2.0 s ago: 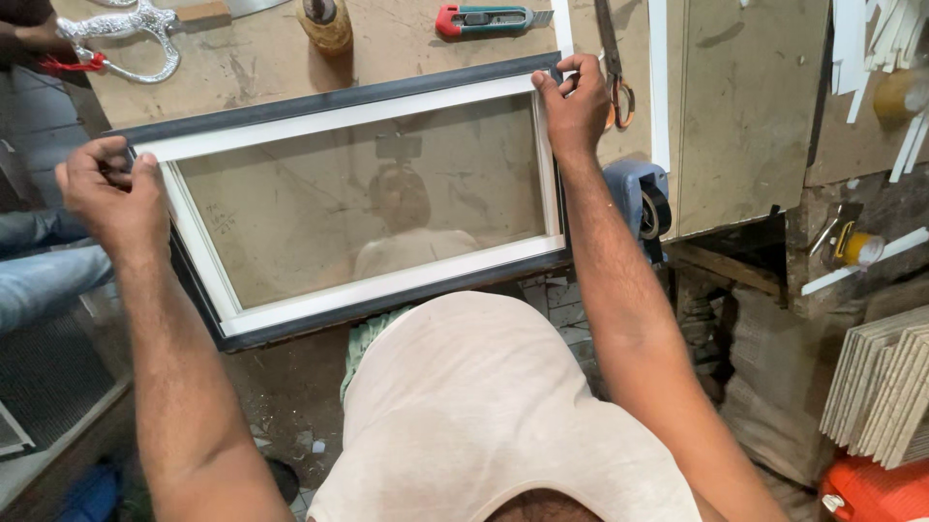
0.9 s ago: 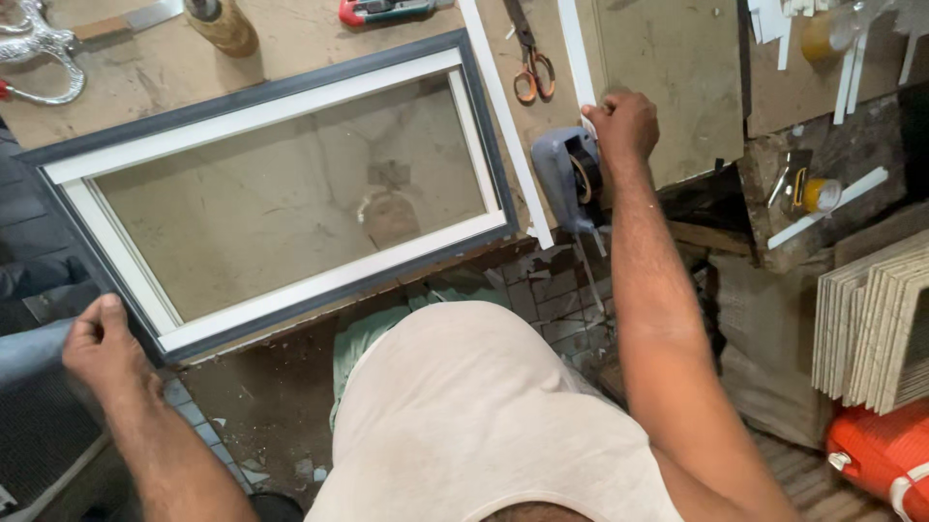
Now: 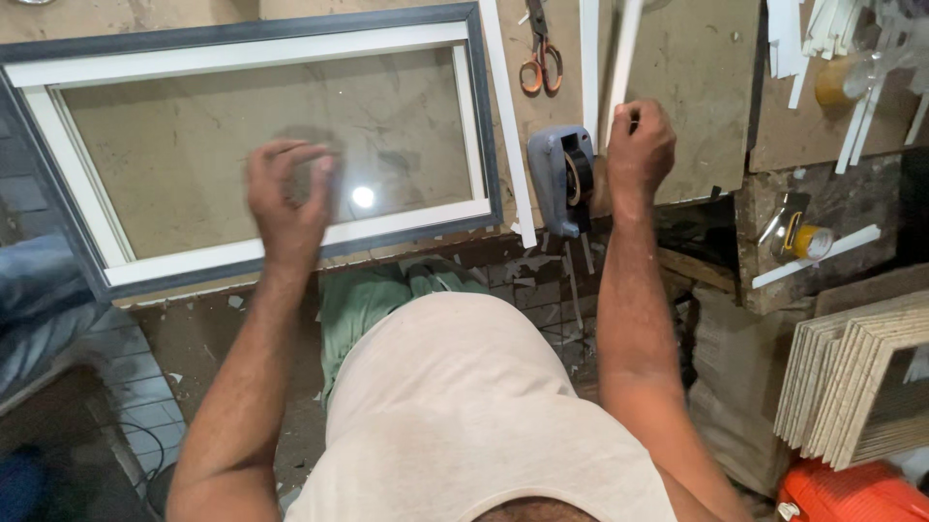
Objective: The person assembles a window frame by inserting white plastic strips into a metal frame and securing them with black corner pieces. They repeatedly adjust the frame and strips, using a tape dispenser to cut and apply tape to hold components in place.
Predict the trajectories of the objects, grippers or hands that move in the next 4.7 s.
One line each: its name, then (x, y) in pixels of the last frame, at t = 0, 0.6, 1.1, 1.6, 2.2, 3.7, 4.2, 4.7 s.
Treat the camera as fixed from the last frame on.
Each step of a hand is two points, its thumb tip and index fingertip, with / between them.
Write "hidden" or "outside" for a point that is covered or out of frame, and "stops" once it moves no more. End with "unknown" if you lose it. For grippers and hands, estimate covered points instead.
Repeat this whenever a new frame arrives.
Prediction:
short white plastic strip: (624, 61) (457, 114) (467, 117) (466, 124) (467, 123) (468, 114) stops
piece of black tape: hidden hidden hidden hidden (580, 224) (501, 228) (476, 214) (477, 215)
left hand: (324, 168)/(317, 157) (470, 159)/(459, 134) (465, 176)/(461, 132) (463, 179)/(466, 142) (461, 179)/(465, 146) (456, 208)/(472, 145) stops
right hand: (618, 101)/(622, 108) (472, 196)/(484, 186) (478, 188)/(491, 187) (571, 211)/(586, 206) (577, 221)/(578, 223) (496, 226)/(501, 202) (478, 207)/(495, 200) (470, 222)/(497, 211)

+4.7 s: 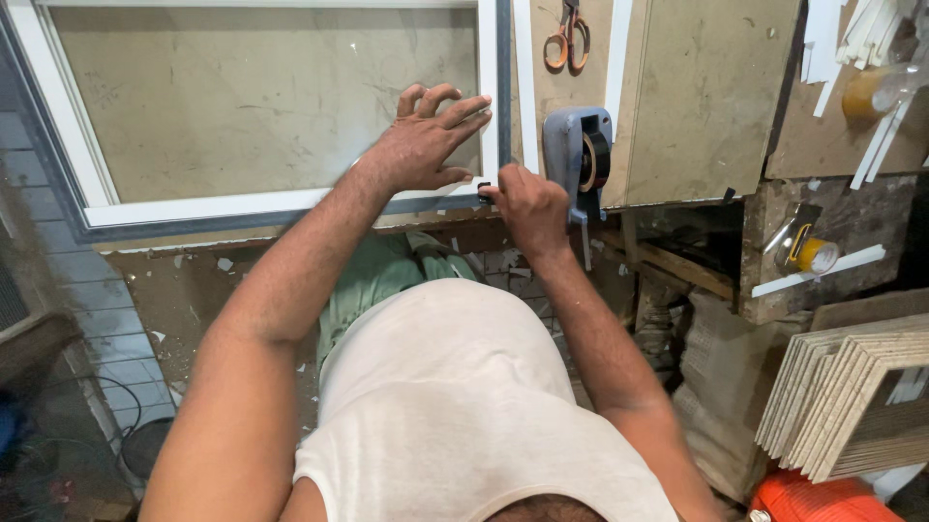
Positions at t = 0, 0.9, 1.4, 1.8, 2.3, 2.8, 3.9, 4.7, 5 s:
short white plastic strip: (617, 61) (617, 61) (617, 61) (617, 61) (617, 61) (617, 61) (623, 32) (550, 96) (457, 106)
piece of black tape: hidden (597, 220) (595, 228) (541, 170) (507, 21) outside outside outside outside
left hand: (465, 183)/(488, 116) (466, 182)/(485, 116) (472, 181)/(486, 118) (527, 165)/(528, 126) (493, 26)/(491, 22) (483, 20)/outside (479, 27)/outside (572, 107)/(580, 85) (448, 98)/(466, 98)
right hand: (478, 196)/(507, 187) (599, 220)/(593, 223) (587, 236)/(597, 234) (530, 181)/(551, 164) (504, 18)/(512, 13) outside (602, 90)/(629, 97) (574, 163)/(571, 170) (597, 181)/(604, 182)

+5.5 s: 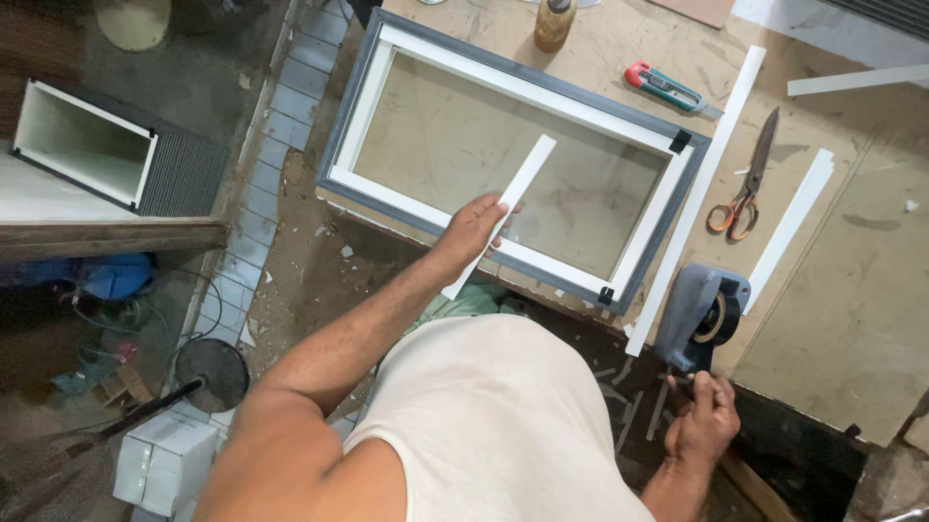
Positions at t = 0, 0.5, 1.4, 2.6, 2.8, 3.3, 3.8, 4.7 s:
short white plastic strip: (499, 216) (463, 186) (388, 113) (377, 118) (379, 116) (378, 116) (365, 106) (366, 104)
piece of black tape: hidden (698, 377) (458, 367) (352, 195) (352, 195) (340, 183) stops
left hand: (502, 206)/(518, 212) (457, 184)/(453, 169) (350, 151)/(361, 110) (337, 168)/(355, 113) (337, 169)/(357, 114) (341, 166)/(358, 112) (339, 158)/(348, 92) (348, 196)/(307, 127)
right hand: (704, 374)/(697, 375) (690, 376)/(695, 382) (443, 340)/(453, 350) (336, 180)/(358, 181) (336, 178)/(355, 184) (320, 166)/(336, 170) (361, 206)/(384, 219) (709, 359)/(703, 361)

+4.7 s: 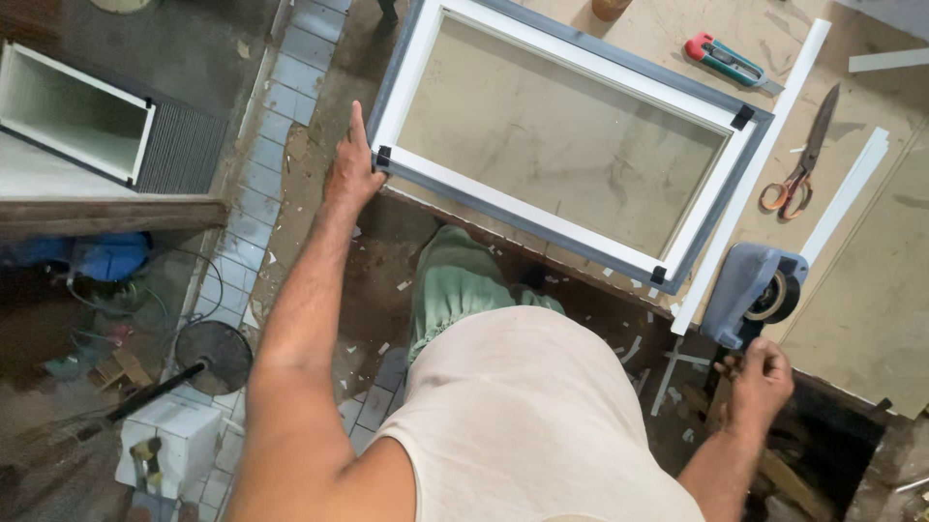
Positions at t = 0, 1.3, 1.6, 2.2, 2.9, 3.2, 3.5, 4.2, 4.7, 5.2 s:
short white plastic strip: (408, 75) (408, 75) (408, 75) (408, 75) (421, 61) (427, 70) (429, 72) (428, 73) (412, 63) (414, 67)
piece of black tape: hidden (739, 357) (699, 299) (485, 73) (470, 0) outside outside outside stops
left hand: (388, 170)/(351, 94) (369, 156)/(323, 92) (421, 125)/(410, 89) (457, 55)/(456, 51) (458, 51)/(445, 4) (474, 64)/(451, 5) (479, 67)/(454, 12) (466, 51)/(456, 16) (466, 52)/(453, 0) (619, 371)/(634, 374)
right hand: (762, 338)/(753, 341) (730, 362)/(742, 366) (682, 296)/(686, 302) (439, 91)/(483, 9) outside outside outside outside (447, 2)/outside (310, 172)/(318, 133)

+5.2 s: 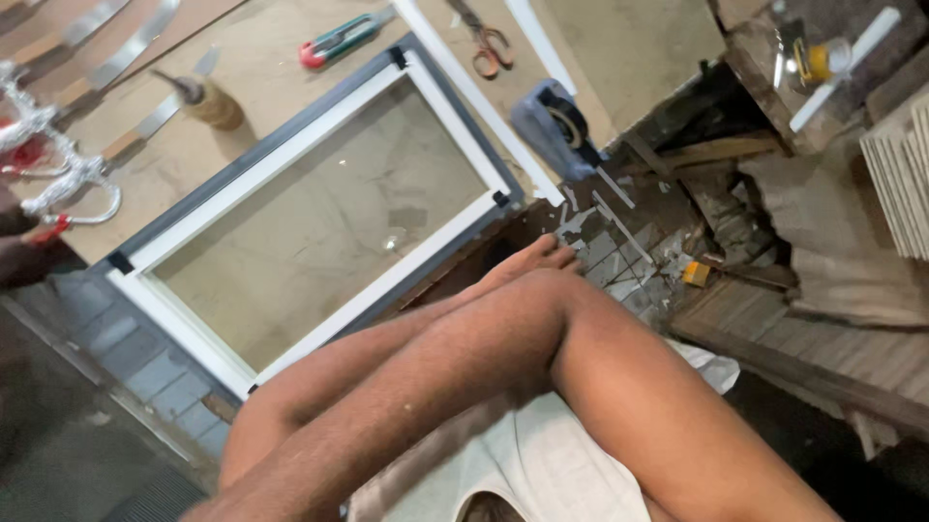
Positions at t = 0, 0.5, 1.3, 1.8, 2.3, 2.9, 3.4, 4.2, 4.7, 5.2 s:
grey rectangular frame: hidden hidden hidden hidden (491, 160) (304, 233) (315, 229) (321, 226) (309, 230) (309, 230)
left hand: (562, 292)/(571, 281) (681, 282)/(688, 273) (521, 227)/(515, 219) (519, 210)/(511, 199) (262, 291)/(244, 272) (221, 377)/(200, 386) (258, 410)/(239, 404) (261, 396)/(237, 401) (293, 403)/(300, 406) (450, 357)/(430, 359)
right hand: outside (650, 269)/(635, 247) outside unknown

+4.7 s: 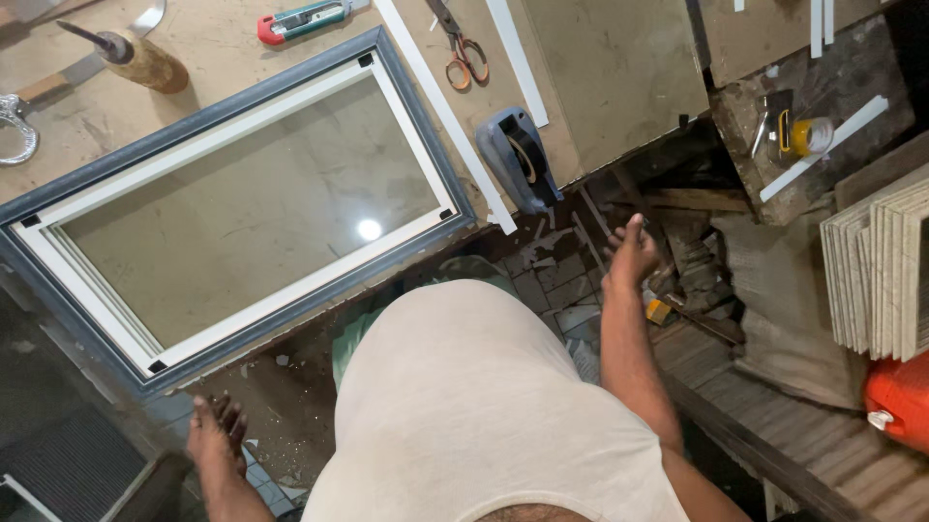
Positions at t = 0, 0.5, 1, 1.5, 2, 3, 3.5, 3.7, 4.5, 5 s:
clear glass pane: hidden hidden hidden (837, 263) (292, 266) (229, 223) (232, 219) (231, 218) (231, 225) (231, 225)
left hand: (201, 389)/(212, 391) (378, 366)/(360, 364) (372, 394)/(350, 392) (287, 337)/(289, 327) (74, 353)/(68, 315) (133, 344)/(79, 328) (133, 329)/(58, 329) (145, 328)/(67, 325) (150, 365)/(94, 347) (185, 368)/(106, 364)
right hand: (634, 208)/(626, 216) (643, 166)/(633, 168) (726, 173)/(714, 169) outside (580, 220)/(576, 186) (425, 177)/(416, 149) (432, 177)/(420, 149) (429, 177)/(418, 148) (457, 201)/(466, 178) (449, 222)/(466, 188)

